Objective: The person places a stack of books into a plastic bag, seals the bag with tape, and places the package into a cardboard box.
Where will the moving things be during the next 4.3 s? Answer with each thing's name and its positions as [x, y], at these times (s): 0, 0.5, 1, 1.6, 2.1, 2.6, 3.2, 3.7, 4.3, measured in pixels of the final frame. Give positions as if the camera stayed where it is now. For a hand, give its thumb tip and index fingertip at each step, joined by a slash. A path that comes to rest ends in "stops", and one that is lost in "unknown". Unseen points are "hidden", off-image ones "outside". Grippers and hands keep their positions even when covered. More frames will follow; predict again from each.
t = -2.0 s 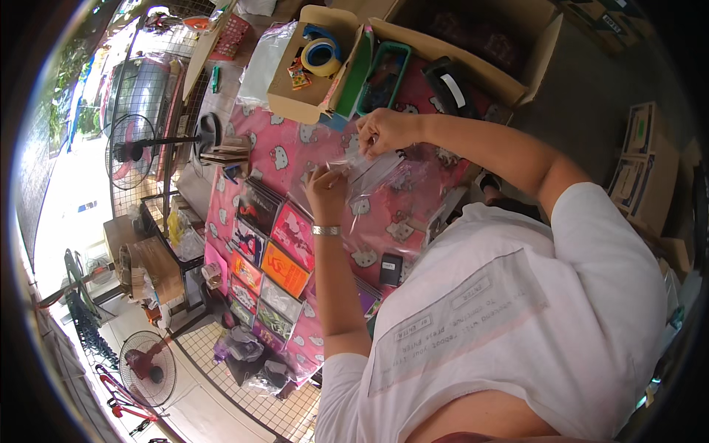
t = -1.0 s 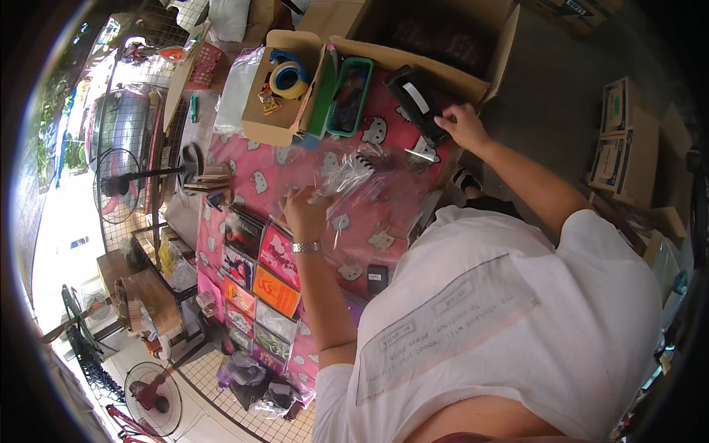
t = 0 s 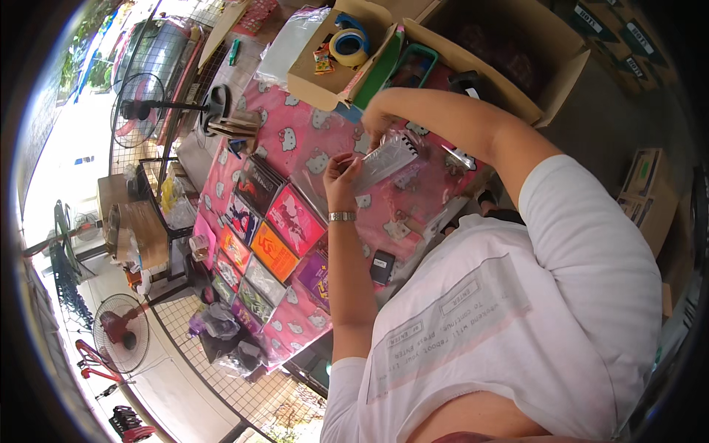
plastic-wrapped bundle of spiral notebooks: [385, 161] [390, 163] [377, 202] [380, 200] [383, 206] [378, 195] [382, 194] [385, 192] [457, 64]
left hand: [356, 160]/[350, 154] [411, 215]/[417, 209] [348, 216]/[338, 199] [356, 204]/[356, 194] [377, 230]/[367, 207] [368, 212]/[353, 198] [353, 199]/[353, 196] [361, 196]/[346, 183] [419, 124]/[351, 73]
right hand: [375, 156]/[387, 138] [370, 206]/[332, 192] [380, 191]/[360, 169] [387, 192]/[371, 189] [407, 211]/[392, 196] [387, 190]/[390, 183] [485, 171]/[486, 172] [378, 183]/[388, 168] [487, 91]/[480, 39]

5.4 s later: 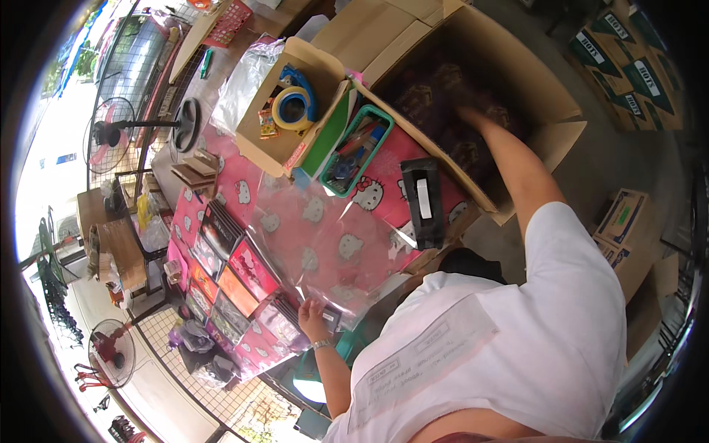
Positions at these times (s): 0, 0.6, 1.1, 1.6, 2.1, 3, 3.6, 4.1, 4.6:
stack of spiral notebooks with purple and dark blue covers: [285, 322] [292, 320] [286, 327] [286, 318] [315, 282] [314, 286] [329, 288] [317, 254] [319, 241]
left hand: [312, 300]/[309, 297] [274, 326]/[283, 322] [283, 337]/[285, 330] [257, 328]/[266, 299] [285, 303]/[301, 276] [329, 302]/[299, 289] [333, 290]/[315, 278] [303, 267]/[301, 251] [293, 241]/[290, 234]
right hand: [468, 118]/[470, 114] [300, 303]/[298, 299] [305, 329]/[298, 321] [313, 306]/[283, 294] [343, 282]/[315, 238] [338, 288]/[315, 260] [347, 291]/[320, 267] [322, 254]/[334, 229] [326, 234]/[343, 228]

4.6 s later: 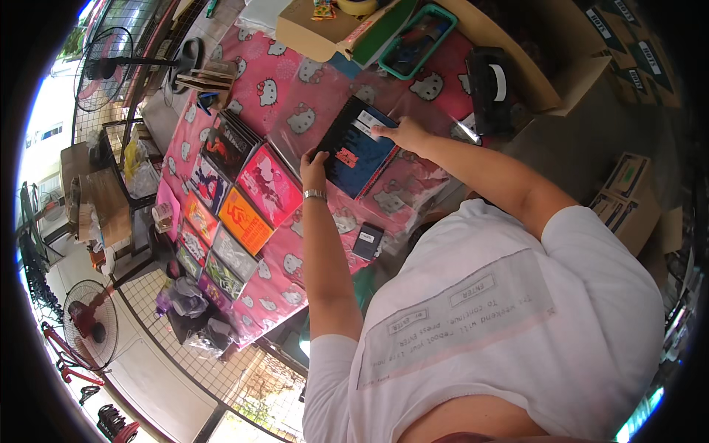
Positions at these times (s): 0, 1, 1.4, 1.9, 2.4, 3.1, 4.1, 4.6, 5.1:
clear plastic sheet: [366, 155] [378, 161] [379, 163] [375, 164] [373, 162] [374, 162] [373, 153] [364, 150] [349, 154]
small black device with white label: [367, 241] [371, 234] [356, 250] [373, 256] [378, 246] [372, 232] stops
left hand: [325, 149]/[317, 146] [380, 238]/[356, 230] [356, 248]/[348, 243] [368, 252]/[364, 243] [374, 243]/[369, 233] [372, 227]/[352, 220] [379, 195]/[363, 186] [411, 178]/[379, 157] unknown
right hand: [375, 131]/[387, 132] [421, 212]/[417, 204] [414, 203]/[413, 200] [407, 213]/[405, 205] [405, 225]/[400, 215] [387, 218]/[385, 216] [402, 99]/[399, 95] [368, 91]/[364, 95] [328, 149]/[325, 140]

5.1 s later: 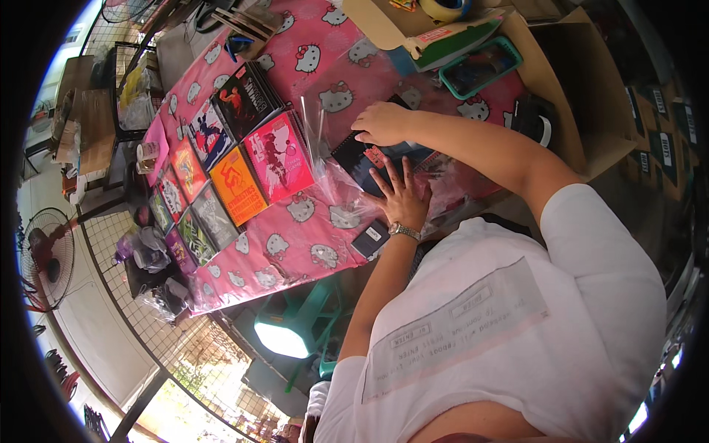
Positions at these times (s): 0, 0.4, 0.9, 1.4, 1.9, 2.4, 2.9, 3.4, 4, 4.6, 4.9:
clear plastic sheet: [377, 150] [370, 139] [374, 136] [395, 136] [394, 143] [404, 142] [398, 137] [391, 136] [390, 137] [384, 147] [385, 146]
right hand: [357, 138]/[355, 127] [336, 86]/[338, 83] [335, 88]/[325, 83] [389, 153]/[378, 150] [388, 152]/[378, 152] [386, 156]/[379, 155] [393, 207]/[379, 176] [528, 156]/[535, 152] [478, 193]/[478, 193] [405, 159]/[405, 149] [401, 158]/[403, 146]

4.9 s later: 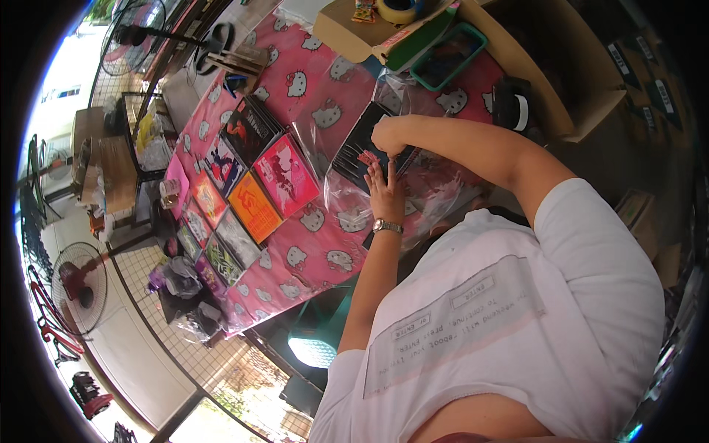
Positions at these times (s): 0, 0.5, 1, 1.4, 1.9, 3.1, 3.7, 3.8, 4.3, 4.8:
stack of spiral notebooks with purple and dark blue covers: [374, 150] [376, 154] [393, 107] [409, 132] [398, 143] [409, 135] [412, 135] [415, 132] [410, 137] [402, 134]
clear plastic sheet: [377, 151] [380, 148] [395, 102] [408, 128] [396, 136] [412, 126] [403, 122] [404, 119] [410, 130] [399, 124]
left hand: [400, 180]/[384, 162] [324, 149]/[318, 152] [314, 125]/[344, 100] [382, 170]/[376, 146] [332, 173]/[345, 146] [434, 179]/[432, 139] [391, 166]/[405, 147] [381, 157]/[396, 140] [381, 139]/[382, 116] [382, 136]/[371, 121]
right hand: [394, 159]/[393, 148] [391, 202]/[366, 180] [410, 138]/[424, 93] [430, 125]/[422, 98] [429, 163]/[418, 148] [486, 168]/[484, 166] [407, 106]/[421, 92] [405, 113]/[412, 103] [426, 149]/[400, 99] [415, 103]/[407, 69]

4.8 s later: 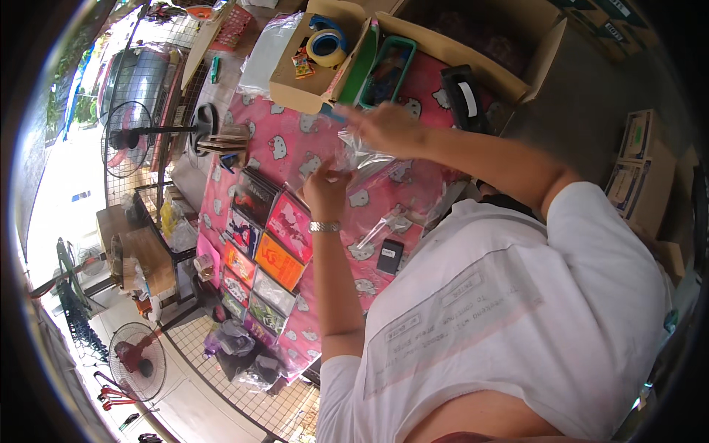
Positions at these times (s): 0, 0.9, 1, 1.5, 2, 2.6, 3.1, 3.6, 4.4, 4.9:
stack of spiral notebooks with purple and dark blue covers: [366, 164] [366, 165] [368, 167] [364, 173] [374, 195] [381, 193] [383, 191] [390, 197] [376, 191] [384, 174]
clear plastic sheet: [359, 157] [360, 154] [360, 156] [360, 157] [366, 193] [374, 188] [371, 190] [385, 198] [373, 191] [385, 172]
left hand: [350, 172]/[338, 162] [344, 158]/[340, 155] [343, 159]/[338, 155] [380, 218]/[387, 214] [369, 221]/[352, 204] [346, 223]/[350, 190] [363, 189]/[354, 177] [388, 229]/[371, 201] [357, 200]/[349, 189] [380, 198]/[368, 173]
right hand: [362, 135]/[343, 110] [375, 119]/[390, 132] [338, 145]/[349, 130] [361, 201]/[322, 191] [399, 197]/[367, 170] [402, 169]/[372, 163] [388, 183]/[373, 179] [410, 188]/[392, 181] [358, 181]/[366, 179] [469, 117]/[475, 116]

